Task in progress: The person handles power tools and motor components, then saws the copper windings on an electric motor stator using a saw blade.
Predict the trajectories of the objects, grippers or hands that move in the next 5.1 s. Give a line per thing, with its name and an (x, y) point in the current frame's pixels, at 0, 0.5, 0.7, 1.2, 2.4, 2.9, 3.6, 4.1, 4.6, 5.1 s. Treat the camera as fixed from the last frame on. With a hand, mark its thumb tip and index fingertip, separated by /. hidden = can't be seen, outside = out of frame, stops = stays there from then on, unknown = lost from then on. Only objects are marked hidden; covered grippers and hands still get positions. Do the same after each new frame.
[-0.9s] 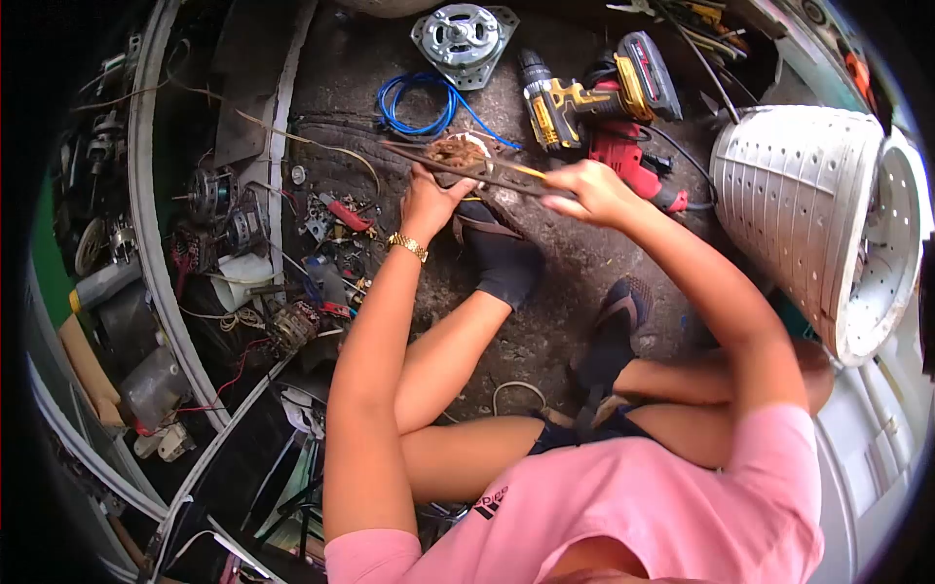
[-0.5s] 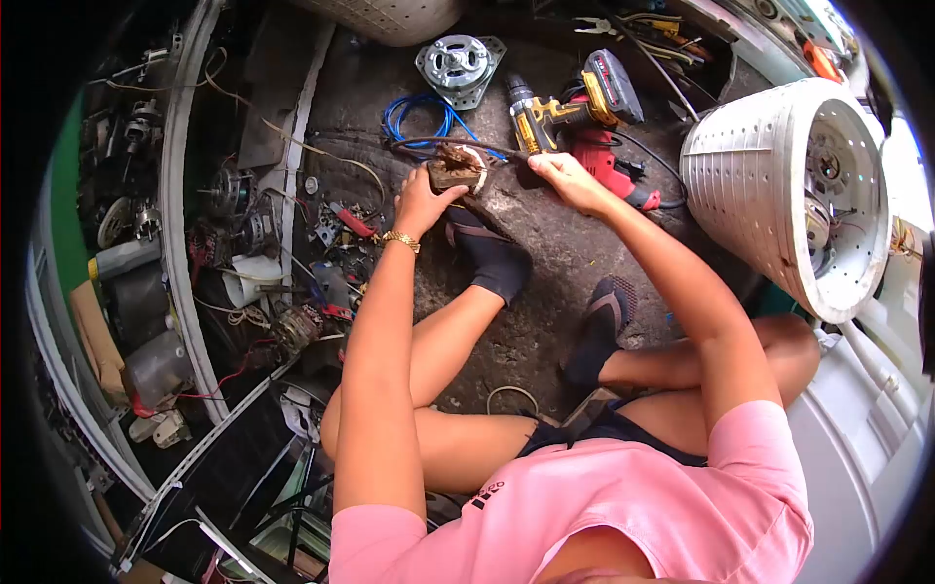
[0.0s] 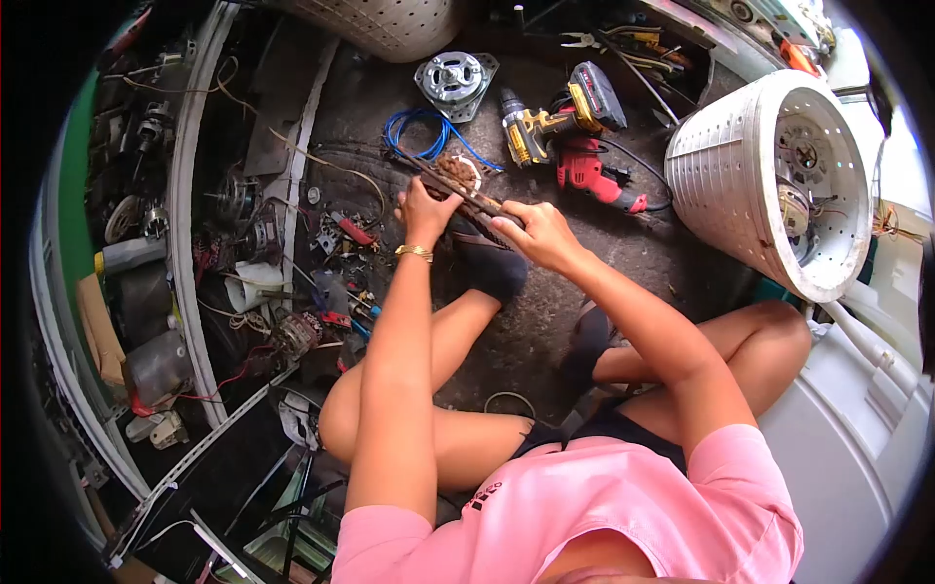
hacksaw with orange-tipped blade: (456, 190) (455, 166) (446, 176) (457, 194) (517, 192) (510, 285) (495, 275) stops
left hand: (462, 197)/(425, 179) (458, 189)/(425, 166) (455, 196)/(423, 174) (463, 200)/(424, 178) (417, 228)/(387, 196) (275, 379)/(281, 378) (395, 369)/(389, 357) (399, 333)/(394, 324) (258, 316)/(258, 319) (245, 280)/(243, 273)
right hand: (495, 222)/(501, 215) (501, 190)/(506, 206) (492, 200)/(497, 208) (498, 231)/(510, 227) (595, 282)/(605, 266) (564, 359)/(574, 339) (455, 372)/(453, 360) outside (427, 371)/(419, 357) (536, 308)/(531, 297)

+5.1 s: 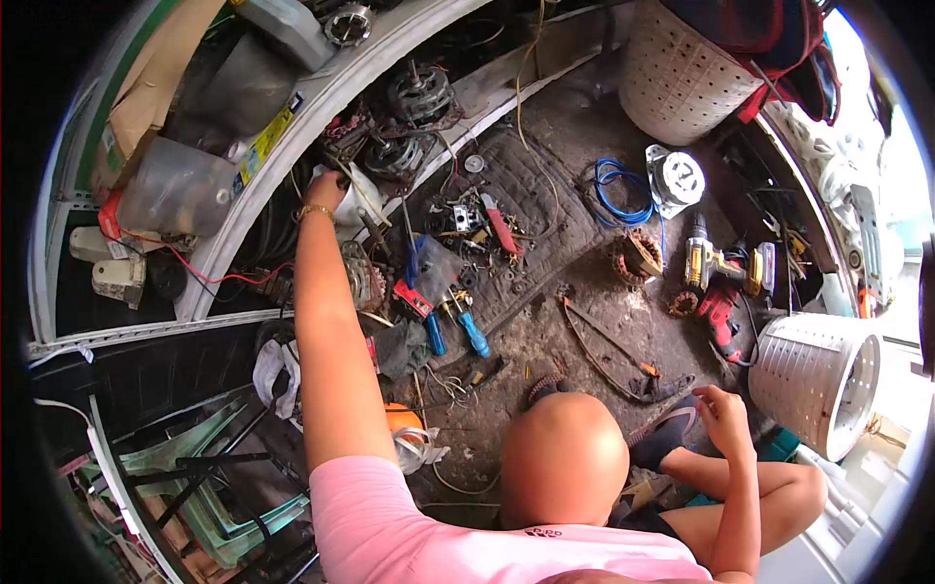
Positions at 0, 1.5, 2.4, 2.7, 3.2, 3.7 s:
small square stator with copper windings: (643, 253) (643, 253) (641, 255) (651, 266) (690, 335) (688, 345)
rusty flat metal motor core: hidden hidden hidden (346, 185) (437, 233) (533, 279)
left hand: (342, 184)/(342, 175) (349, 204)/(340, 195) (287, 149)/(281, 147) (342, 170)/(342, 177) (406, 221)/(419, 221) (517, 268)/(527, 269)
right hand: (700, 404)/(699, 394) (682, 399)/(683, 391) (633, 274)/(651, 248) (652, 283)/(667, 266) (681, 329)/(707, 305) (622, 289)/(627, 279)

